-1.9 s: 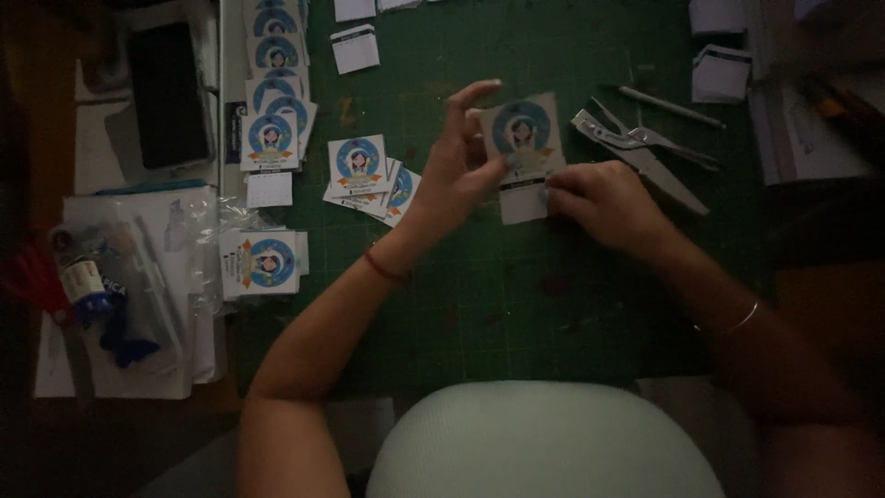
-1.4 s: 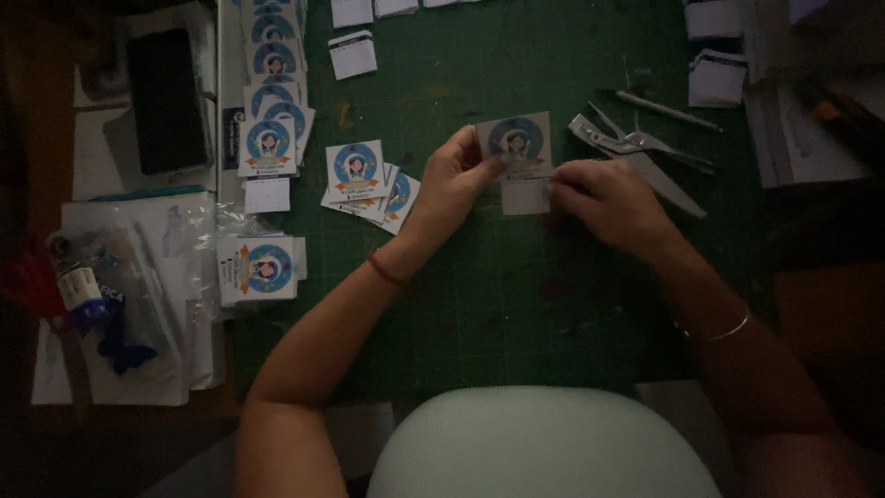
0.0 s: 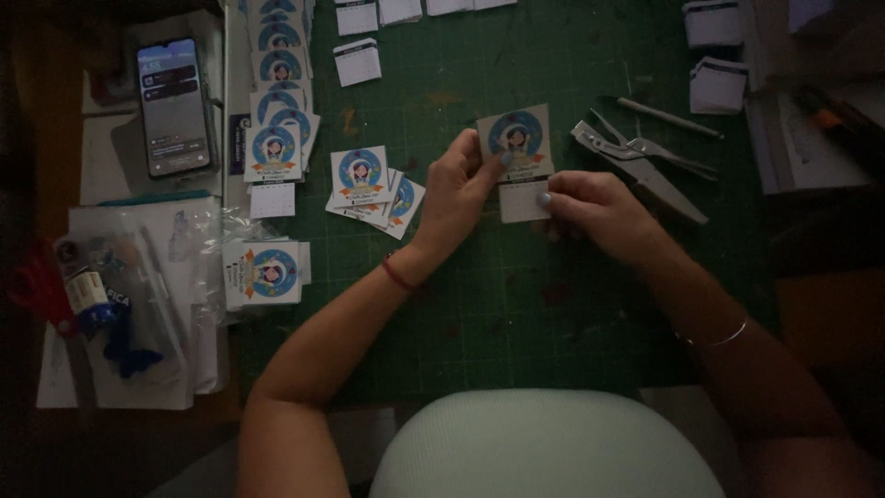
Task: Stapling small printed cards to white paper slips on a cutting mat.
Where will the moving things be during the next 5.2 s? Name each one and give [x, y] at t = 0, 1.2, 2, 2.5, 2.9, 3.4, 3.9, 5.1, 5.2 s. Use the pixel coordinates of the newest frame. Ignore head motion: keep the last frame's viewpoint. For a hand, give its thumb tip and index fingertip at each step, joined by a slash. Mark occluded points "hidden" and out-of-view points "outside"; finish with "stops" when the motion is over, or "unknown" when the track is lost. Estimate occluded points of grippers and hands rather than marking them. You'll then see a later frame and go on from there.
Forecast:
printed card with blue logo and white paper slip: [519, 162] [520, 164] [521, 163] [522, 164] [522, 165] [523, 167] [531, 173] stops
left hand: [505, 154]/[505, 146] [512, 157]/[508, 150] [512, 158]/[508, 150] [513, 155]/[508, 153] [514, 153]/[510, 152] [513, 155]/[511, 151] [521, 165]/[518, 159] [524, 193]/[523, 198] [526, 193]/[525, 195]

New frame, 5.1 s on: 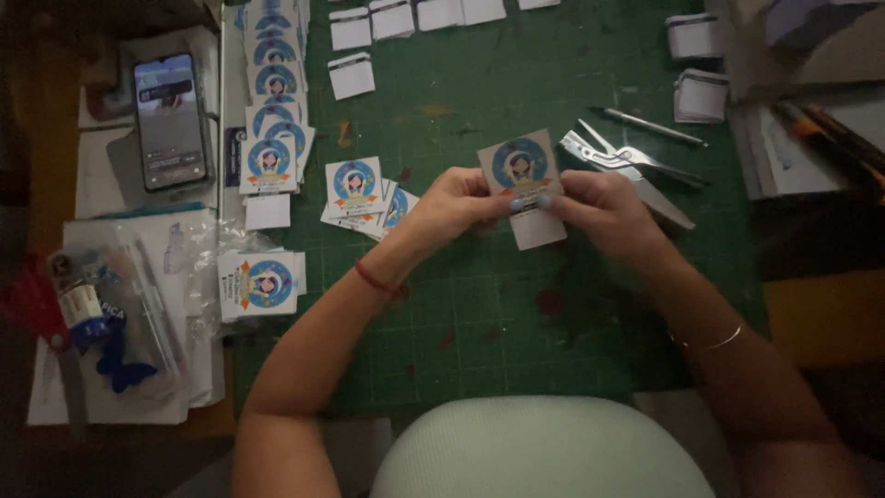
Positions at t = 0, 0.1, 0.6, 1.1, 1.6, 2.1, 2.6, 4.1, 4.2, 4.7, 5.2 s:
printed card with blue logo and white paper slip: [527, 188] [526, 186] [509, 174] [546, 166] [535, 158] [514, 171] [539, 165] [485, 137] [484, 137] [446, 100] [447, 102]
metal plier stapler: [626, 169] [626, 169] [626, 169] [626, 169] [626, 169] [626, 169] [626, 169] [592, 150] [590, 149] [567, 145] [546, 170]
left hand: [518, 201]/[517, 207] [520, 201]/[519, 204] [514, 188]/[510, 195] [543, 183]/[529, 195] [528, 175]/[529, 181] [507, 185]/[512, 187] [533, 185]/[526, 192] [479, 153]/[486, 146] [479, 151]/[487, 147] [452, 120]/[450, 127] [455, 119]/[449, 131]
right hand: [542, 193]/[535, 212] [543, 193]/[538, 209] [565, 179]/[549, 177] [628, 166]/[610, 158] outside/[843, 184] outside/[840, 249] [857, 268]/[816, 216] [607, 193]/[624, 146] [604, 191]/[619, 153] [584, 183]/[564, 162] [561, 212]/[547, 177]

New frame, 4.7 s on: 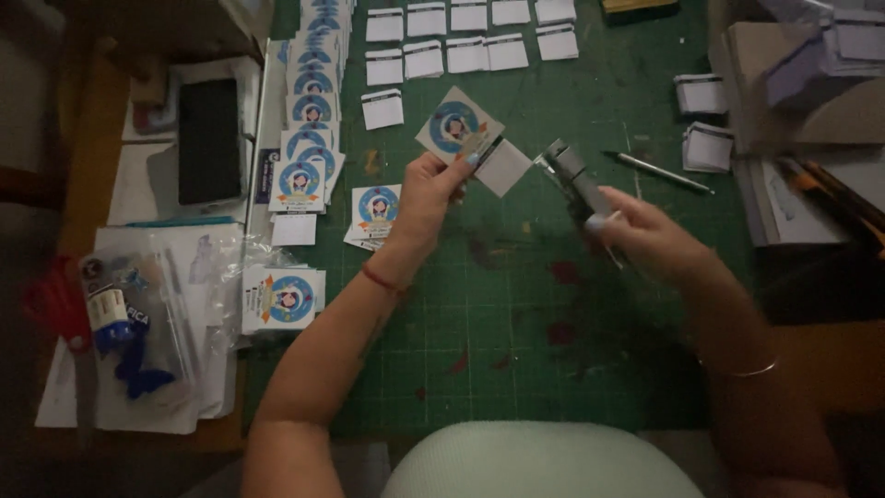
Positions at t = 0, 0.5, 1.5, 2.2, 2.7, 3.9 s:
printed card with blue logo and white paper slip: [472, 140] [473, 142] [499, 164] [495, 157] [496, 158] [502, 161]
metal plier stapler: [581, 187] [560, 209] [551, 205] stops
left hand: [476, 158]/[473, 164] [479, 158]/[472, 167] [502, 183]/[500, 189] [499, 176]/[495, 183] [497, 178]/[494, 184] [505, 181]/[501, 190]
right hand: [596, 224]/[576, 202] [574, 250]/[560, 216] [556, 255]/[547, 214] [557, 266]/[543, 226] [553, 260]/[541, 218] [546, 250]/[544, 235]

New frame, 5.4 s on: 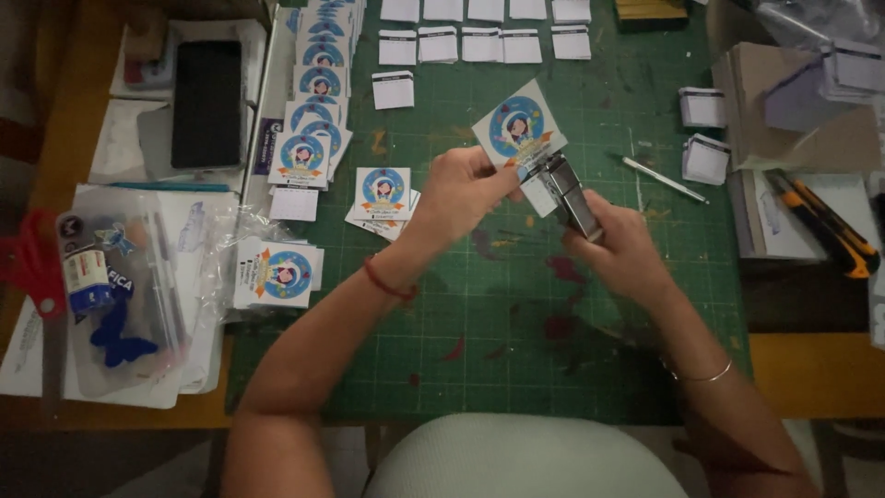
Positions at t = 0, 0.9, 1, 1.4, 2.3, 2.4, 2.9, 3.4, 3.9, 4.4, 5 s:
printed card with blue logo and white paper slip: [527, 144] [530, 147] [531, 148] [529, 145] [535, 143] [542, 141] [520, 165] [533, 162] [564, 131] [547, 120] [548, 131]
metal plier stapler: [571, 195] [569, 199] [568, 199] [568, 198] [575, 196] [580, 199] [555, 216] [555, 214] [588, 188] [607, 184] [601, 187]
left hand: [523, 175]/[522, 185] [522, 173]/[517, 192] [522, 176]/[517, 196] [525, 174]/[517, 194] [531, 177]/[527, 193] [534, 179]/[527, 194] [518, 172]/[546, 181] [527, 194]/[553, 191] [563, 154]/[552, 166] [550, 137]/[546, 148] [551, 146]/[543, 152]
right hand: [553, 234]/[566, 229] [555, 249]/[557, 233] [558, 241]/[560, 230] [555, 244]/[562, 239] [558, 233]/[566, 240] [564, 234]/[571, 243] [542, 258]/[550, 261] [515, 256]/[566, 236] [568, 216]/[591, 223] [584, 230]/[593, 222] [596, 220]/[616, 194]

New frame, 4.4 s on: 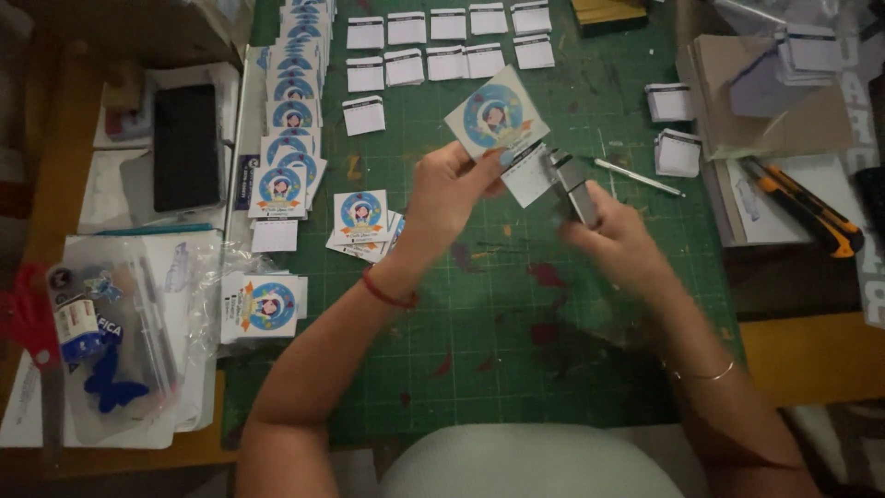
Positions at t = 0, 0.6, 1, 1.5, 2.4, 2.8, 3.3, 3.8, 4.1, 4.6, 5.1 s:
printed card with blue logo and white paper slip: [505, 134] [510, 144] [514, 153] [517, 151] [535, 171] [546, 188] [537, 192] [271, 139] [197, 205] [263, 226] [267, 228]
metal plier stapler: [574, 190] [573, 191] [567, 201] [564, 202] [551, 197] stops
left hand: [509, 150]/[508, 161] [510, 159]/[506, 165] [519, 169]/[510, 173] [517, 166]/[512, 169] [523, 187]/[522, 190] [530, 201]/[533, 208] [508, 189]/[514, 189] [286, 119]/[283, 118] [224, 179]/[227, 174] [259, 217]/[263, 218] [330, 180]/[272, 117]
right hand: [556, 237]/[565, 227] [571, 224]/[589, 197] [565, 232]/[586, 200] [564, 232]/[586, 204] [578, 198]/[559, 195] [574, 206]/[554, 216] [566, 209]/[549, 220] [550, 227]/[538, 227] [552, 227]/[540, 225] [557, 227]/[541, 224] [560, 229]/[542, 228]

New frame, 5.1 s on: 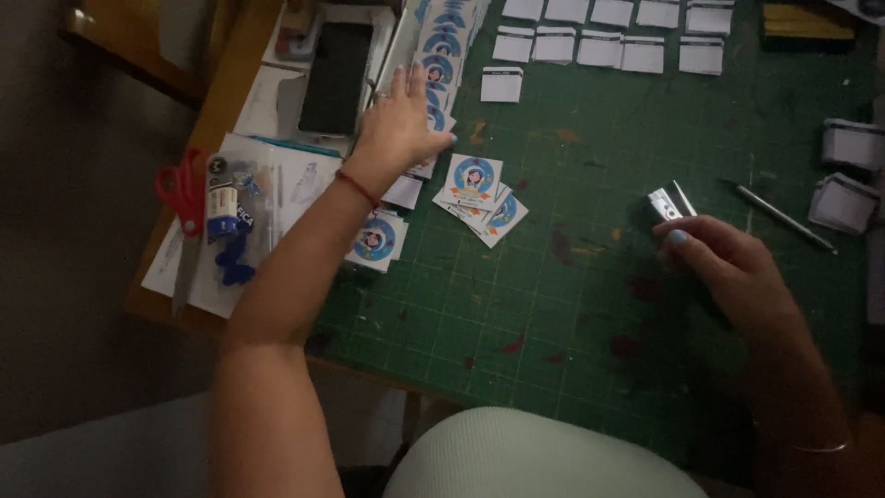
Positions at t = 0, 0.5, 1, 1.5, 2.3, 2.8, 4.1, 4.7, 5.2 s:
left hand: [452, 137]/[418, 64] [453, 129]/[422, 56] [421, 103]/[410, 50] [357, 80]/[318, 47] [363, 68]/[326, 24] [282, 6]/[273, 4] [289, 108]/[318, 82] [294, 63]/[331, 23] [282, 98]/[319, 65]

